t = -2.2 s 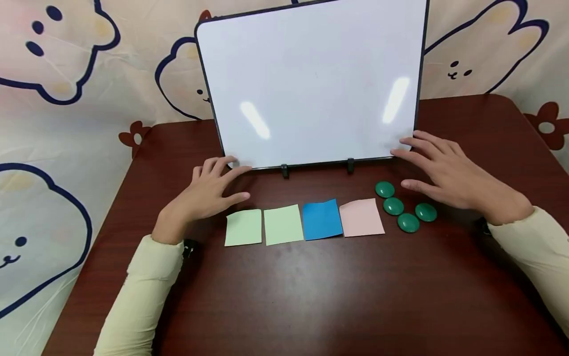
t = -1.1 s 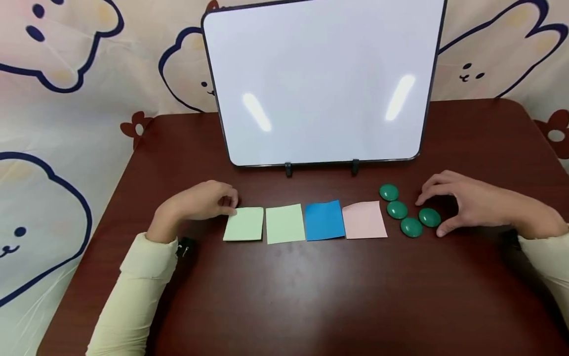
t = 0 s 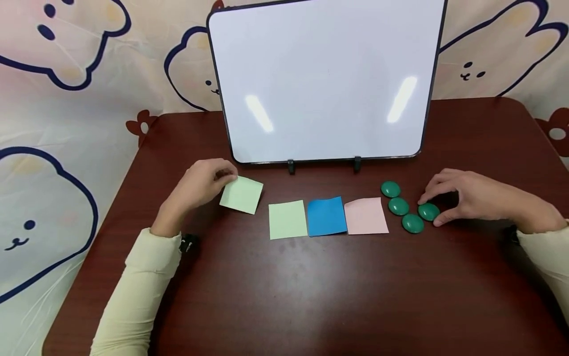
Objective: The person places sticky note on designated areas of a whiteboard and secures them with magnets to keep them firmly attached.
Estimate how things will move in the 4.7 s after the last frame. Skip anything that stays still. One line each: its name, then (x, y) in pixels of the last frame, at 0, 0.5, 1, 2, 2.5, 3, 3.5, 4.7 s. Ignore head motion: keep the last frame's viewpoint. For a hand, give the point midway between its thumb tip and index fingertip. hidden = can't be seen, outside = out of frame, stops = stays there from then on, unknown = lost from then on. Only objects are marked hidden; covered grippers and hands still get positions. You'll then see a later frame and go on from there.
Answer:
light green sticky note: (242, 195) (246, 185) (254, 171) (264, 164) (267, 151) (267, 144) stops
round green magnet: (429, 212) (428, 203) stops
left hand: (230, 179) (230, 168) (233, 158) (245, 153) (245, 139) (247, 131) stops
right hand: (422, 218) (420, 210) stops

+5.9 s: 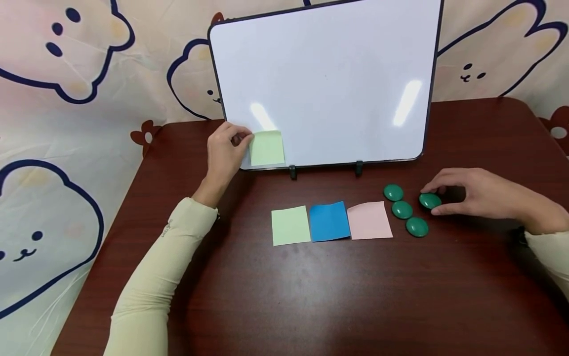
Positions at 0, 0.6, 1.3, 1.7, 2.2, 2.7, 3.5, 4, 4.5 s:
round green magnet: (430, 201) (428, 187) (400, 186) (384, 187) (370, 188) (358, 183) (349, 169) (326, 162) (312, 160)
right hand: (423, 206) (419, 193) (395, 190) (377, 193) (364, 192) (351, 187) (342, 173) (319, 166) (305, 164)

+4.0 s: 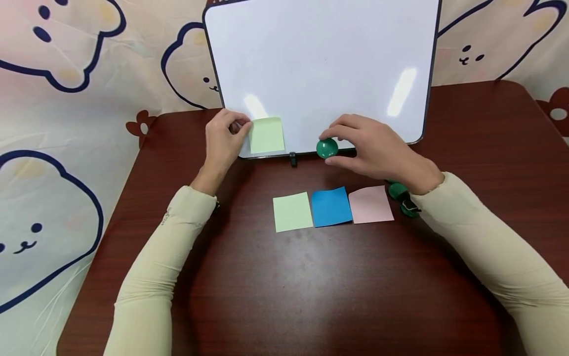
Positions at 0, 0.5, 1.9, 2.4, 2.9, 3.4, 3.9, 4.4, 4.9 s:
round green magnet: (327, 148) (313, 147) (279, 138) (276, 145) (277, 148) (273, 139) (270, 119) (264, 118) (263, 122)
right hand: (320, 152) (306, 150) (271, 142) (267, 150) (269, 153) (265, 143) (263, 124) (257, 121) (256, 125)

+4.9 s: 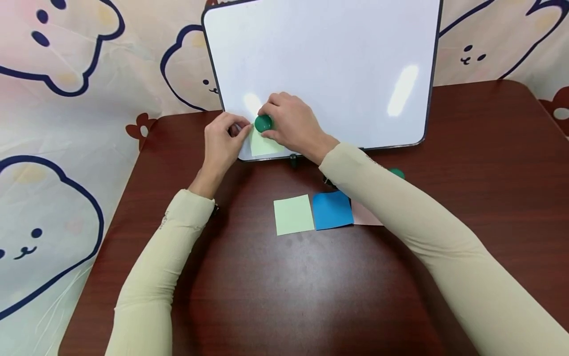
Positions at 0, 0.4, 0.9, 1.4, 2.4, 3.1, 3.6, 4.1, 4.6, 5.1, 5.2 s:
right hand: (256, 127) (256, 127) (256, 128) (257, 129) (258, 127) (259, 128) (259, 127) (260, 127) (260, 128) (273, 132) (277, 135)

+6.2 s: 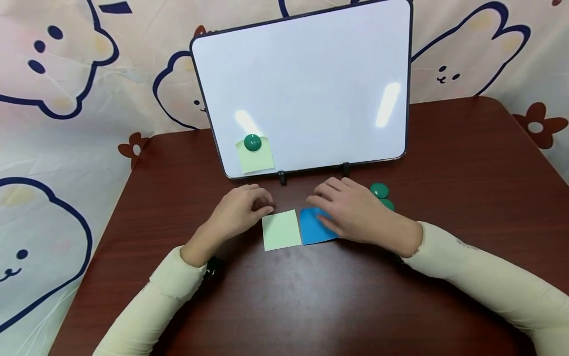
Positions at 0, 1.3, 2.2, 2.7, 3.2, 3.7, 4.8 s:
light green sticky note: (281, 230) (281, 230) (281, 230) (281, 228) (284, 218) (282, 208) (281, 184)
round green magnet: hidden (395, 221) (395, 224) (393, 223) (391, 218) (389, 214) (388, 208)
left hand: (266, 208) (264, 218) (261, 220) (261, 217) (264, 206) (261, 197) (259, 170)
right hand: (308, 210) (387, 226) (387, 230) (386, 229) (384, 224) (383, 220) (382, 212)

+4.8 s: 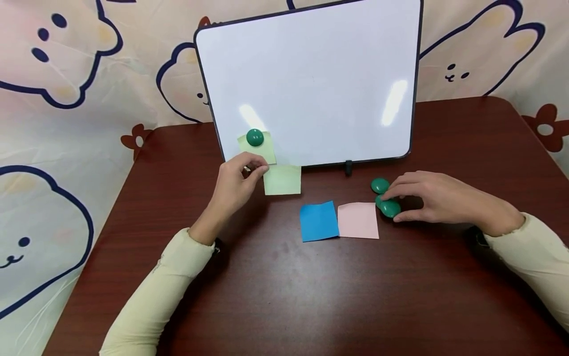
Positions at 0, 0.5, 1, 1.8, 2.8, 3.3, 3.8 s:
light green sticky note: (283, 180) (284, 173) (287, 168) (290, 162) (295, 148) (297, 145) (295, 143)
left hand: (261, 166) (263, 159) (265, 155) (270, 149) (274, 136) (276, 132) (275, 131)

